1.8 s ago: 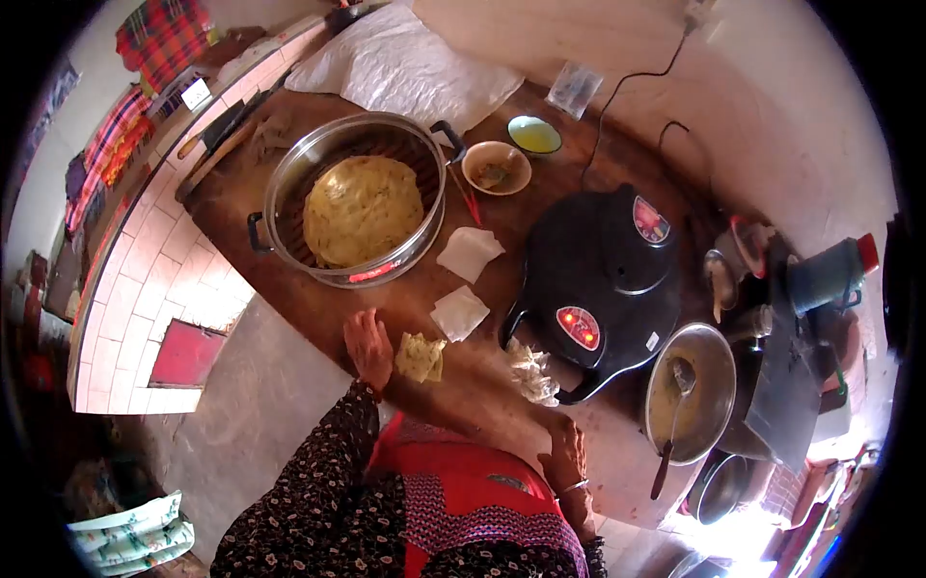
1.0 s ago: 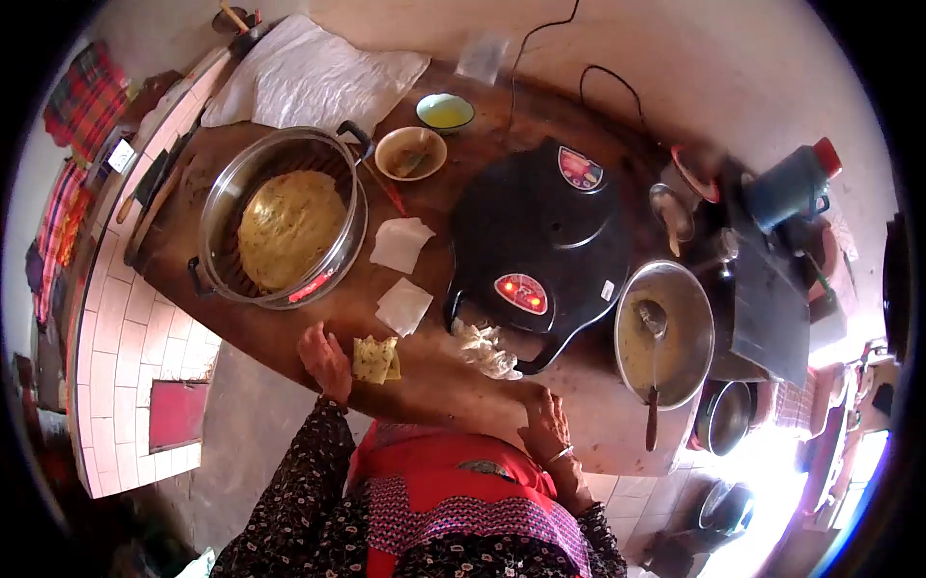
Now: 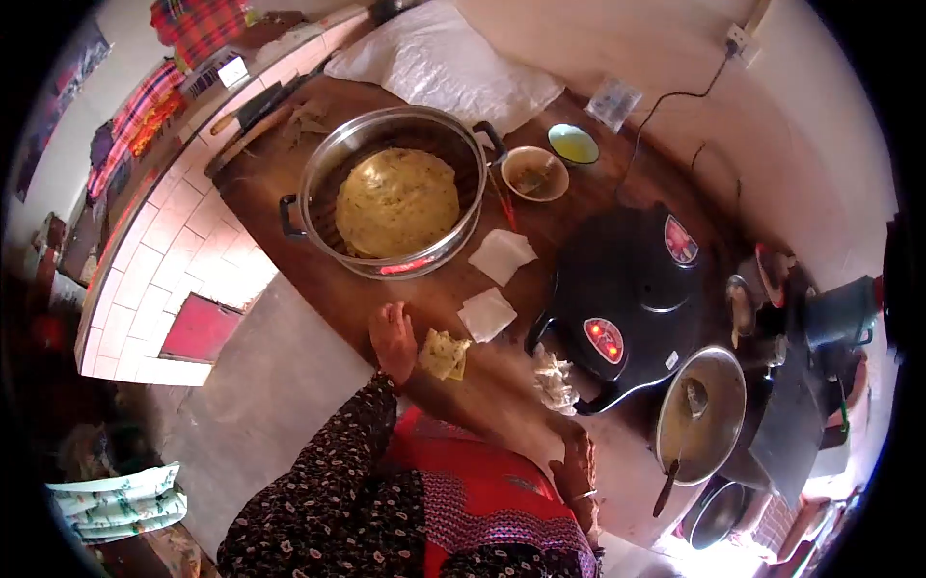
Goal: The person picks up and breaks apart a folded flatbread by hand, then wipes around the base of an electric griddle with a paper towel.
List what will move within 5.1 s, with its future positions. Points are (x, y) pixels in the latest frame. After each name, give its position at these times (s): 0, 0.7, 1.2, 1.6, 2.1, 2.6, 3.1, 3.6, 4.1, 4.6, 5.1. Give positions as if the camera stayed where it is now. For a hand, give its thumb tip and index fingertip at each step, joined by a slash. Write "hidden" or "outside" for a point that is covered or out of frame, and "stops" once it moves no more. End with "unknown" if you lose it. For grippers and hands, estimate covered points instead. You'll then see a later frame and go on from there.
folded yellow flatbread: (444, 355) (446, 354) (443, 354) (448, 356) (449, 358) (450, 363) (474, 368) (535, 371) (541, 379) (538, 395) (534, 400)
left hand: (408, 317)/(402, 302) (430, 346)/(420, 325) (429, 355)/(424, 338) (439, 353)/(433, 339) (443, 356)/(440, 342) (433, 354)/(443, 344) (457, 367)/(463, 338) (521, 390)/(524, 341) (536, 402)/(540, 356) (534, 415)/(546, 375) (532, 410)/(546, 367)
right hand: (552, 464)/(567, 426) (555, 464)/(563, 425) (557, 462)/(568, 430) (555, 463)/(570, 429) (556, 462)/(571, 428) (552, 461)/(568, 433) (554, 473)/(562, 450) (562, 421)/(587, 371) (552, 406)/(558, 374) (558, 425)/(567, 402) (561, 421)/(578, 403)

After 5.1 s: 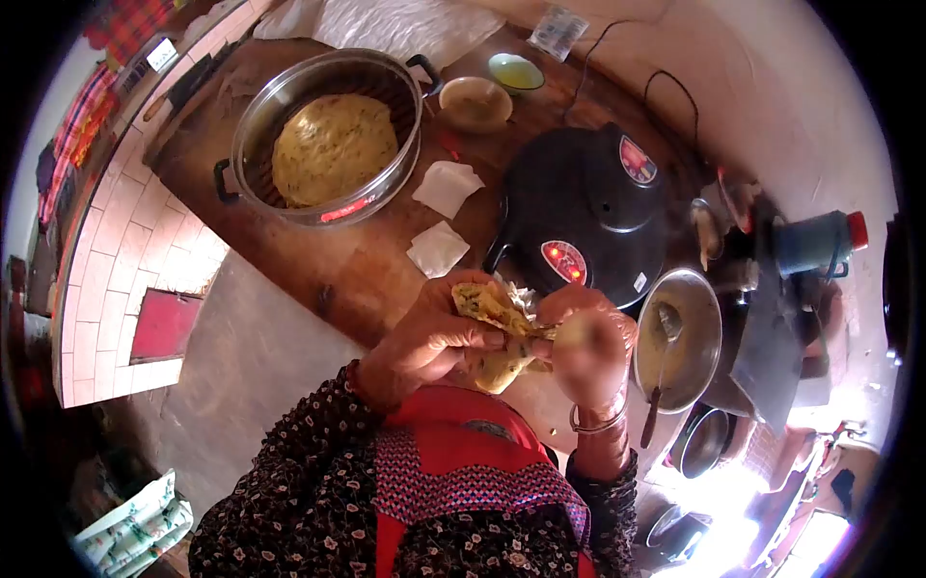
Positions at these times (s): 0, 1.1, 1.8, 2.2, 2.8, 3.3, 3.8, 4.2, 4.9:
folded yellow flatbread: (492, 329) (392, 275) (391, 287) stops
left hand: (492, 341)/(501, 291) (385, 274)/(385, 252) (386, 285)/(383, 269) (384, 283)/(383, 267) (382, 278)/(377, 265) (374, 285)/(366, 263) (371, 288)/(362, 274) (383, 330)/(380, 319) (466, 359)/(467, 349)
right hand: (526, 350)/(542, 327) (602, 318)/(602, 275) outside (676, 465)/(678, 461) (567, 402)/(575, 398) (557, 392)/(553, 389) (553, 352)/(557, 342) (532, 371)/(536, 359) (516, 397)/(525, 369)

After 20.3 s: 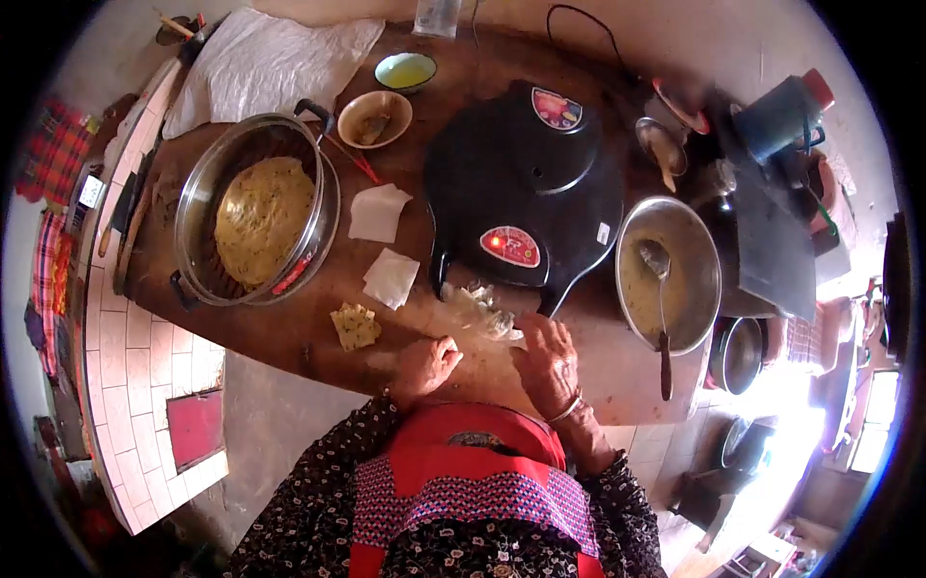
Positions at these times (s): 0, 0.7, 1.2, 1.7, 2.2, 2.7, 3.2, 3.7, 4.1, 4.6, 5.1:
crumpled white paper towel: (480, 314) (469, 298) stops
right hand: (519, 352)/(521, 322) (489, 325)/(491, 310) stops

